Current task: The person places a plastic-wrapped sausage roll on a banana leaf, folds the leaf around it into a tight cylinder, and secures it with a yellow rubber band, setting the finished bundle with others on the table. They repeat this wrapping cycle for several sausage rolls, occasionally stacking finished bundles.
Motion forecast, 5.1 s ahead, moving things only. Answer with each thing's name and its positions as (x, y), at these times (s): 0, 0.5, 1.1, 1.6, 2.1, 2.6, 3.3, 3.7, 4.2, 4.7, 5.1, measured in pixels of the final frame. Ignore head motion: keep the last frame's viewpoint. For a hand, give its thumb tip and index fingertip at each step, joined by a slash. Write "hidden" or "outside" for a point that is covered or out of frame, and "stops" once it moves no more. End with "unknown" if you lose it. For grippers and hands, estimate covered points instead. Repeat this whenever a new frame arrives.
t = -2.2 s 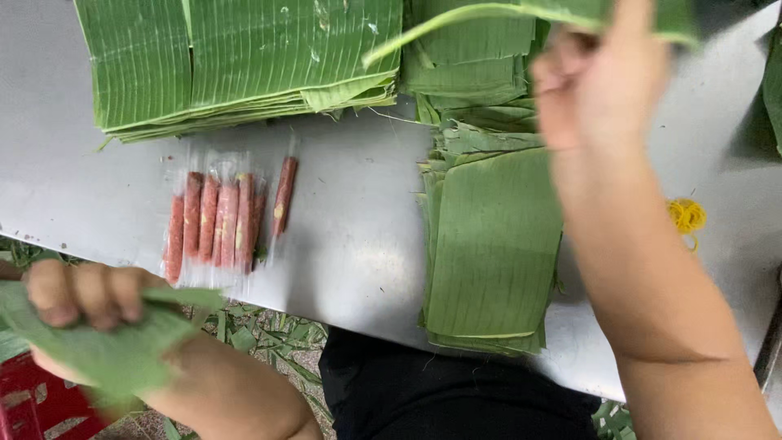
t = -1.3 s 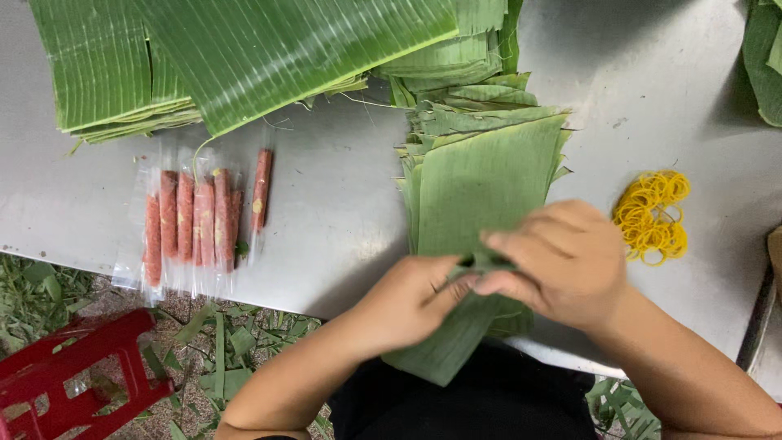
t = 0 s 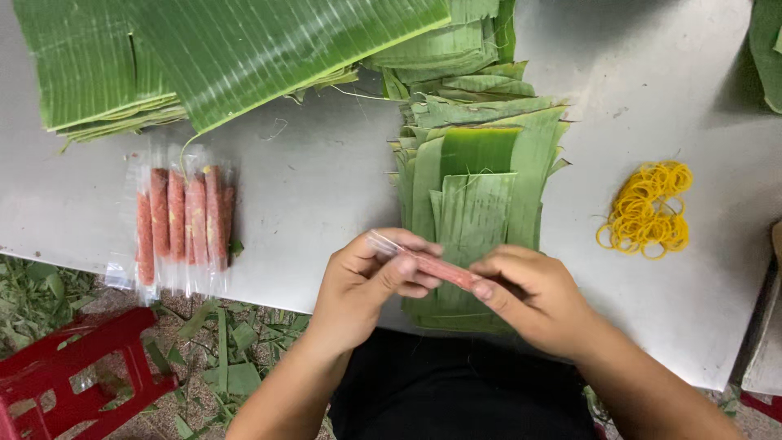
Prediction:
dark green banana leaf wrapper: (477, 153) (477, 153) (477, 153) (477, 153) (477, 153) (470, 225) (471, 214) (469, 194) (456, 207) (445, 224) (465, 269)
pale banana leaf strip: (474, 220) (474, 220) (475, 221) (470, 207) (462, 191) hidden hidden hidden hidden hidden hidden
plastic-wrapped sausage roll: (437, 268) (463, 268) hidden hidden hidden hidden hidden hidden hidden hidden hidden
left hand: (411, 262)/(421, 242) (435, 269)/(418, 277) (452, 275)/(457, 254) (452, 254)/(452, 237) (453, 326)/(454, 288) (462, 257)/(461, 236) (460, 239)/(460, 218) (457, 214)/(450, 189) (465, 227)/(451, 179) (458, 254)/(440, 188) (450, 326)/(442, 198)
right hand: (479, 292)/(472, 275) (489, 280)/(508, 277) (489, 279)/(483, 257) (485, 253)/(475, 225) (483, 225)/(473, 190) (485, 271)/(483, 240) (479, 247)/(479, 220) (480, 218)/(479, 187) (496, 216)/(488, 164) (462, 290)/(444, 240) (477, 316)/(463, 231)

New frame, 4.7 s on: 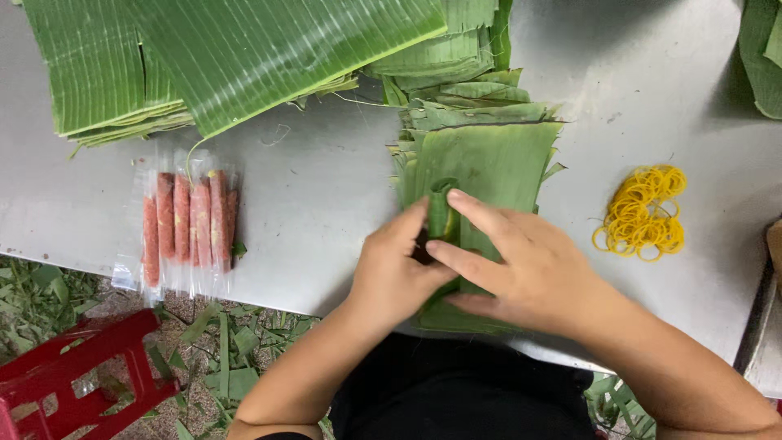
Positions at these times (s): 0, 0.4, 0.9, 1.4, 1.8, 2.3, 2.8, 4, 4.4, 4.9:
dark green banana leaf wrapper: (444, 226) (462, 270) (470, 296) (462, 265) (489, 286) (470, 284) (459, 276) (474, 267) (457, 258) (372, 207)
pile of yellow rubber bands: (644, 213) (644, 213) (644, 213) (644, 213) (644, 213) (644, 213) (602, 132) (616, 139) stops
single yellow rubber band: hidden hidden hidden hidden hidden hidden hidden (506, 224) (484, 244) (423, 265)
left hand: (457, 257)/(439, 192) (449, 328)/(441, 201) (450, 310)/(472, 248) (465, 328)/(458, 224) (466, 323)/(488, 257) (475, 336)/(459, 230) (453, 324)/(444, 221) (463, 330)/(468, 203) (456, 304)/(451, 204) (400, 254)/(405, 181)
right hand: (461, 293)/(443, 243) (476, 317)/(461, 234) (464, 309)/(451, 280) (491, 293)/(480, 240) (504, 263)/(495, 256) (567, 262)/(628, 201) (587, 130)/(615, 94) (532, 231)/(533, 227) (500, 264)/(495, 260) (469, 323)/(470, 308)

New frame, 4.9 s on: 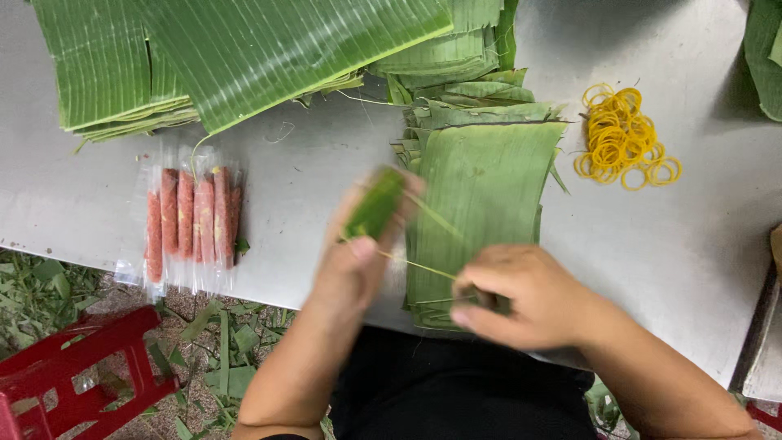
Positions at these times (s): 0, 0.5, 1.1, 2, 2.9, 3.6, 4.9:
large banana leaf: (287, 45) (287, 45) (287, 45) (403, 89) (379, 129) (323, 49) (323, 49)
dark green banana leaf wrapper: (375, 205) (448, 262) (417, 303) hidden hidden hidden (317, 209)
single yellow rubber band: (425, 264) (469, 278) (433, 252) hidden hidden hidden hidden
torn green banana leaf piece: hidden hidden hidden hidden hidden (344, 180) (487, 203)
left hand: (402, 252)/(408, 180) (474, 307)/(422, 216) (411, 354)/(426, 237) (313, 146)/(336, 122) (299, 160)/(323, 145) (356, 249)/(345, 222) (231, 211)/(211, 207)
right hand: (470, 322)/(471, 308) (476, 291)/(443, 239) (447, 231)/(440, 239) (479, 191)/(480, 157) (483, 139)/(474, 154) (434, 85)/(397, 94) (472, 270)/(452, 249)

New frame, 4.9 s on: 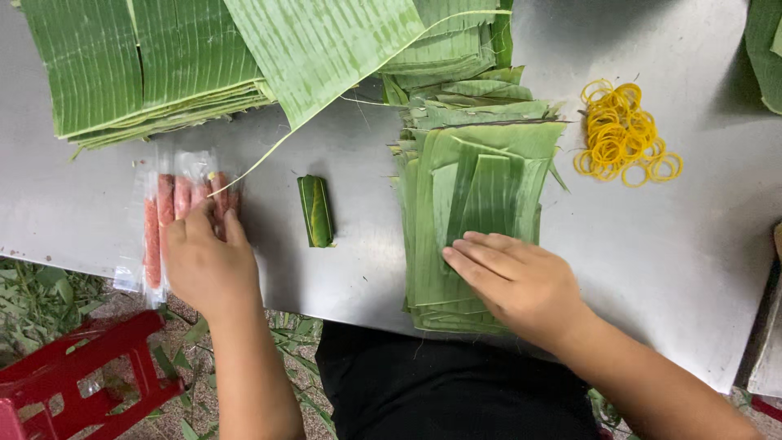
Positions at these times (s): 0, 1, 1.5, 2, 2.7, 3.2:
dark green banana leaf wrapper: (316, 210) (316, 210) (316, 210) (333, 226) (318, 209) (318, 209)
plastic-wrapped sausage roll: (217, 196) (448, 242) (453, 253) (456, 254) (482, 248) hidden
bunch of wrapped sausage rolls: (181, 202) (181, 202) (201, 218) (271, 166) stops
left hand: (231, 214)/(210, 211) (362, 266)/(365, 255) (254, 253)/(144, 196) (367, 241)/(347, 183) (462, 263)/(452, 251) (473, 259)/(478, 239)
right hand: (472, 270)/(452, 249) (463, 276)/(467, 260) (470, 280)/(474, 269) (478, 276)/(468, 257) (509, 263)/(515, 249) (502, 264)/(501, 241)

